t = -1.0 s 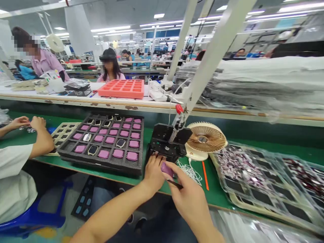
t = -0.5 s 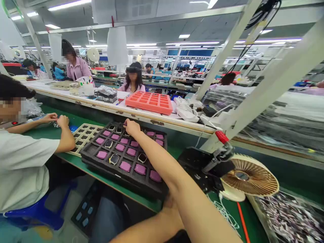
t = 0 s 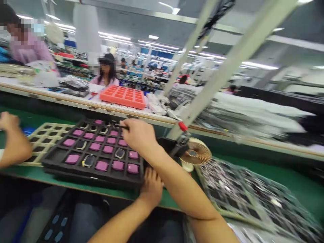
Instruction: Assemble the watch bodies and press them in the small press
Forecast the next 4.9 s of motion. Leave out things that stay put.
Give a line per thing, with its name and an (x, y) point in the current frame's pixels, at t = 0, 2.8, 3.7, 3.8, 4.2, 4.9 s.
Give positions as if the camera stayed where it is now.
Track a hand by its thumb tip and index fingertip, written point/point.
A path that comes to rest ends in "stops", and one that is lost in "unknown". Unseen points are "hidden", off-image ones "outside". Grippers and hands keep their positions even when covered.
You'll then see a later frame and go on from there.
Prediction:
silver watch body with yellow battery: (81, 144) (90, 164) (146, 208) (147, 209) (151, 216) (151, 218)
black tweezers: (124, 127) (167, 226) (162, 223) (186, 221) (183, 230) (178, 240)
left hand: (161, 181)/(160, 169) (91, 167)/(94, 157) (148, 205)/(143, 194) (150, 205)/(147, 198) (158, 215)/(151, 204) (159, 218)/(152, 206)
right hand: (125, 124)/(126, 125) (159, 220)/(156, 225) (156, 216)/(153, 205) (177, 211)/(164, 209) (177, 226)/(168, 218) (162, 230)/(166, 226)

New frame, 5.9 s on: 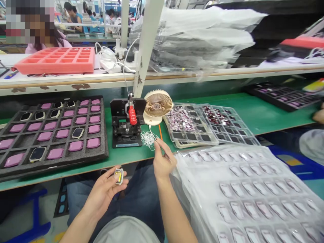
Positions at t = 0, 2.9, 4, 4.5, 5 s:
silver watch body with yellow battery: (118, 176) (127, 181) (134, 168) (126, 174) (127, 175)
black tweezers: (161, 148) (215, 128) (154, 173) (145, 185) (143, 179)
left hand: (120, 175)/(120, 166) (132, 184)/(124, 166) (130, 166)/(130, 161) (125, 176)/(122, 169) (123, 181)/(119, 171)
right hand: (157, 145)/(157, 142) (211, 129)/(214, 127) (145, 171)/(139, 168) (133, 180)/(130, 179) (128, 183)/(130, 172)

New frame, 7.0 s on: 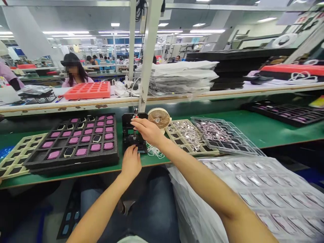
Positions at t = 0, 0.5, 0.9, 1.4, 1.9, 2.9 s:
red press lever: (136, 117) (135, 99) (135, 99) (135, 99) (135, 99) hidden
purple watch body: hidden (135, 142) (107, 140) (69, 139) (63, 140) hidden
stack of clear trays with white sheets: (253, 197) (253, 197) (253, 197) (253, 197) (253, 197) (260, 219)
left hand: (139, 157)/(140, 151) (132, 153)/(137, 146) (129, 189)/(137, 185) unknown
right hand: (136, 130)/(130, 124) (138, 143)/(136, 142) (138, 143)/(132, 140) (73, 144)/(74, 137) (84, 150)/(83, 148) outside

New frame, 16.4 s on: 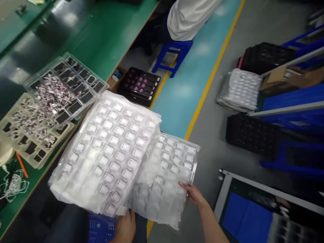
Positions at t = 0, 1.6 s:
stack of clear trays with white sheets: (106, 152) (102, 158)
clear tray of white watch parts: (166, 179) (244, 234)
left hand: (138, 216)/(137, 210) outside
right hand: (179, 183)/(177, 180) outside

